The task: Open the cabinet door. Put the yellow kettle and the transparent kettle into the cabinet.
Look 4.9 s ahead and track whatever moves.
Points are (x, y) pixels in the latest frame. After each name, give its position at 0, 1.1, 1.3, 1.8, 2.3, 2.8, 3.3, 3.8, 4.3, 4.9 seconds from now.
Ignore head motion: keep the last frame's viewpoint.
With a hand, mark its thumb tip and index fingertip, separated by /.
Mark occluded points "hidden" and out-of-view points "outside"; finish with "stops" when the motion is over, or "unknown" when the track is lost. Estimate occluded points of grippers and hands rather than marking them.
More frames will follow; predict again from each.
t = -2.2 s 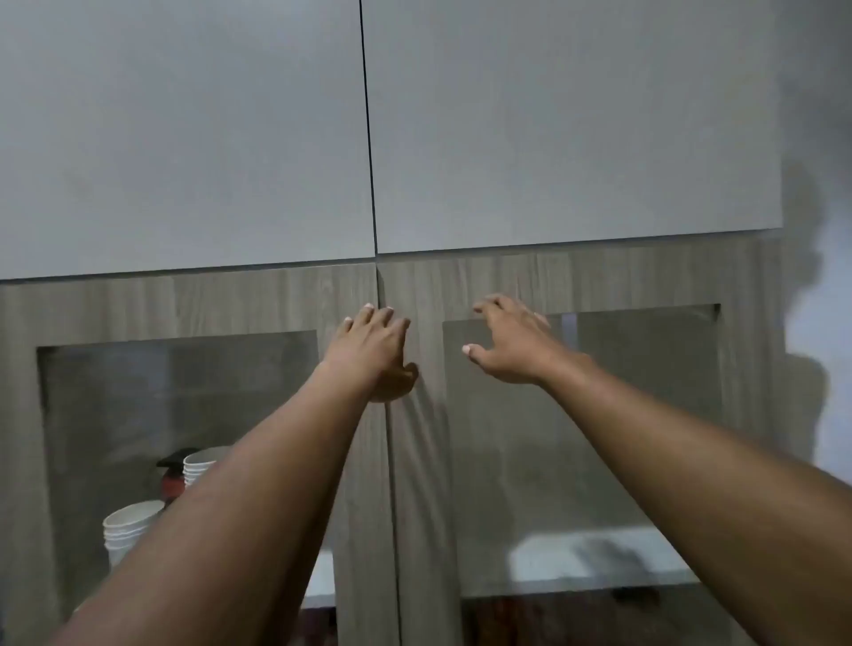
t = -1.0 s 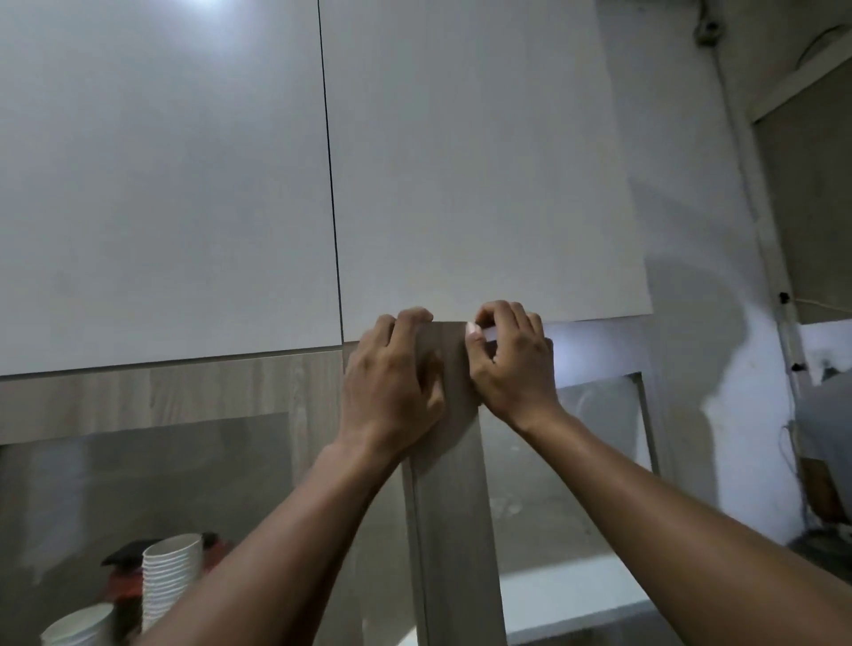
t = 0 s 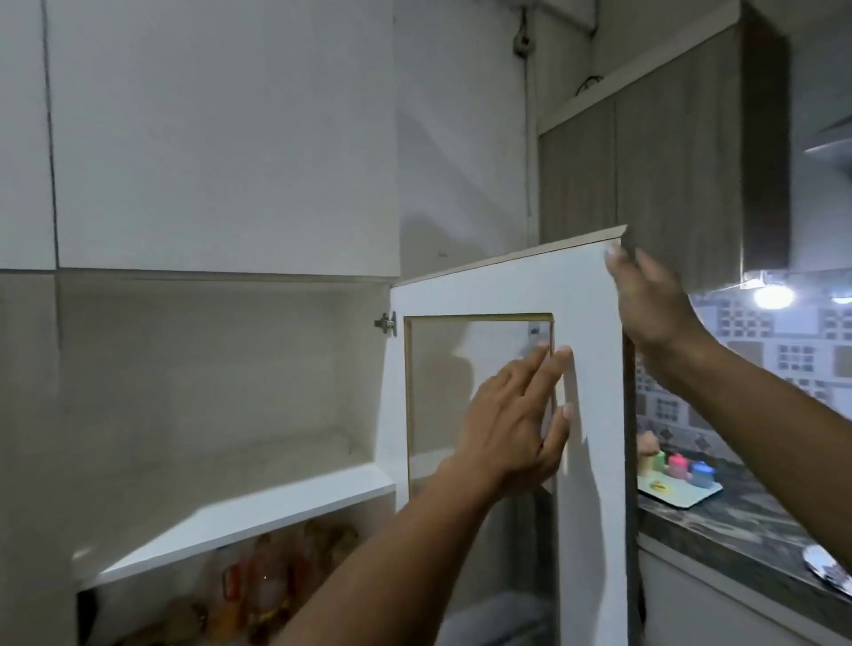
wooden cabinet door with glass panel: (493, 499) (524, 495) (445, 466) stops
yellow plastic kettle: hidden hidden hidden outside outside outside outside outside outside (246, 491)
transparent kettle with green lid: hidden hidden hidden hidden hidden hidden hidden hidden outside (108, 546)
left hand: (572, 402)/(565, 343) (601, 418)/(602, 381) (552, 446)/(549, 412) (116, 588)/(124, 550) unknown
right hand: (611, 243)/(583, 262) (654, 362)/(688, 311) (626, 408)/(631, 355) (220, 562)/(213, 537) outside outside unknown

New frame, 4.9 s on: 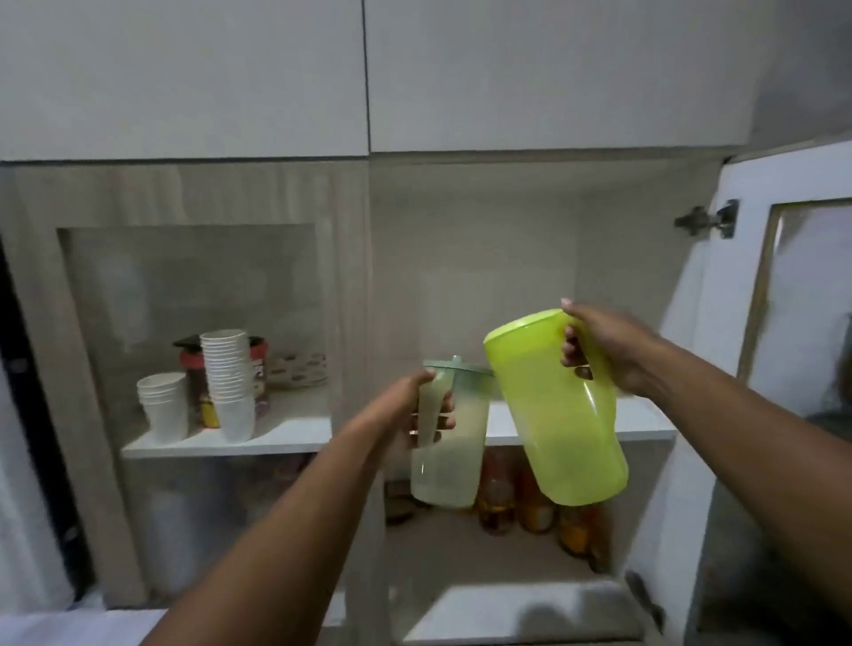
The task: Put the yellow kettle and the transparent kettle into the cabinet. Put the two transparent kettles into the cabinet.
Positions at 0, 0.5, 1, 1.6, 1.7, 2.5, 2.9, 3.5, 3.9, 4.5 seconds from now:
yellow plastic kettle: (556, 406) (629, 349) (576, 325) (564, 318) (565, 317) hidden hidden hidden hidden hidden
transparent kettle with green lid: (450, 433) (522, 352) (518, 336) (520, 333) stops
left hand: (435, 374)/(453, 398) (535, 347)/(544, 352) (527, 326)/(530, 329) (528, 315)/(520, 329) (527, 314)/(514, 329) (299, 415)/(293, 436) outside outside outside outside
right hand: (560, 300)/(570, 333) (653, 299)/(652, 312) (585, 299)/(580, 311) (581, 293)/(583, 313) (581, 297)/(589, 311) (358, 389)/(364, 395) outside outside outside outside

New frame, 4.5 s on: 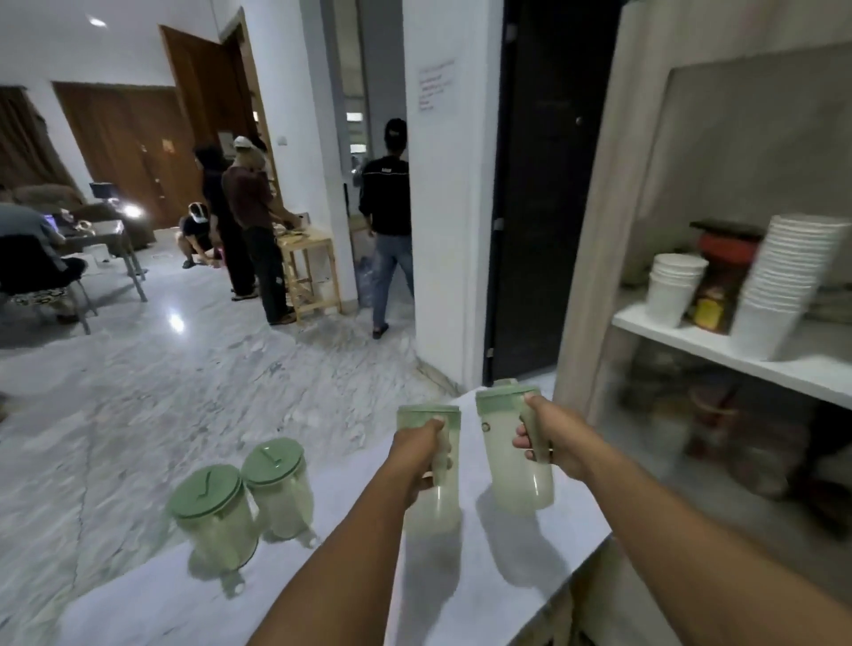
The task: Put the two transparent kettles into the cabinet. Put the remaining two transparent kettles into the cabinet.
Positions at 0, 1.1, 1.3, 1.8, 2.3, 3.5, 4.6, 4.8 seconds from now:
transparent kettle with green lid: (515, 446) hidden outside outside outside hidden hidden hidden
transparent kettle with green lid: (430, 469) outside outside outside outside hidden hidden hidden
left hand: (441, 423)/(446, 438) outside outside outside outside (714, 419)/(681, 439) (239, 511)/(239, 525) (222, 488)/(230, 513)

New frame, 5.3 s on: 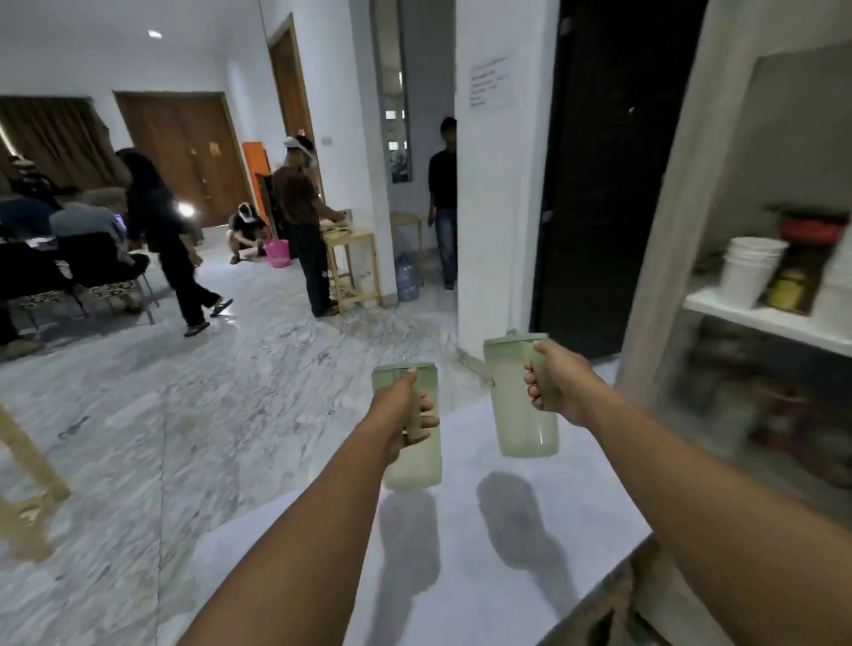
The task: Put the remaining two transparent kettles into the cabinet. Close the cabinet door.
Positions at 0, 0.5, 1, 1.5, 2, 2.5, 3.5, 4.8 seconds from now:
transparent kettle with green lid: (520, 394) outside hidden outside outside outside outside hidden
transparent kettle with green lid: (407, 425) outside outside outside outside outside outside hidden
left hand: (417, 371)/(430, 398) outside unknown
right hand: (535, 347)/(528, 369) outside unknown

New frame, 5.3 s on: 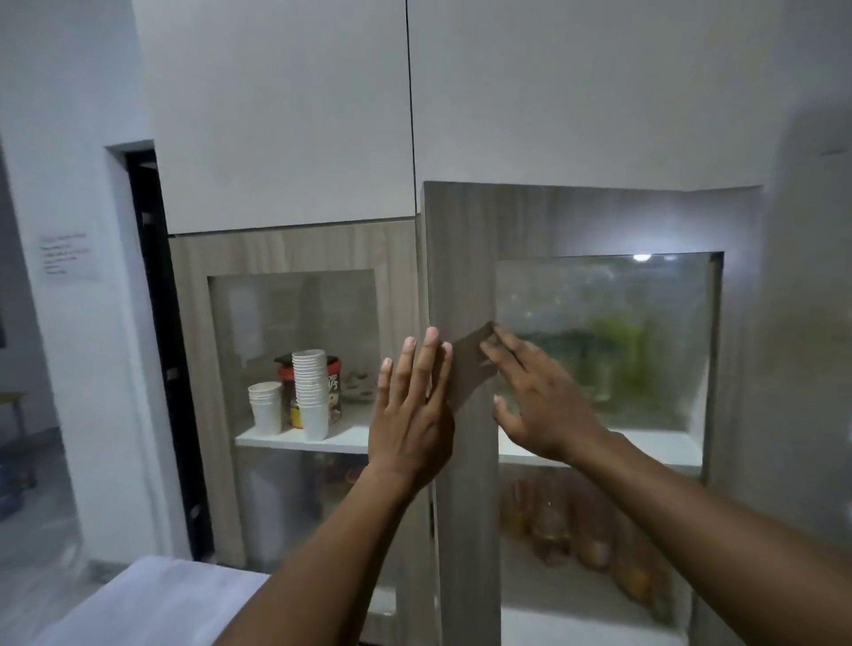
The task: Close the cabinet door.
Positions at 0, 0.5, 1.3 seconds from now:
wooden cabinet door with glass panel: (596, 459) (567, 418) (554, 413)
left hand: (445, 410)/(442, 349) (427, 385)/(427, 344) (438, 398)/(444, 342)
right hand: (495, 402)/(487, 346) (462, 381)/(456, 331) (468, 377)/(467, 332)

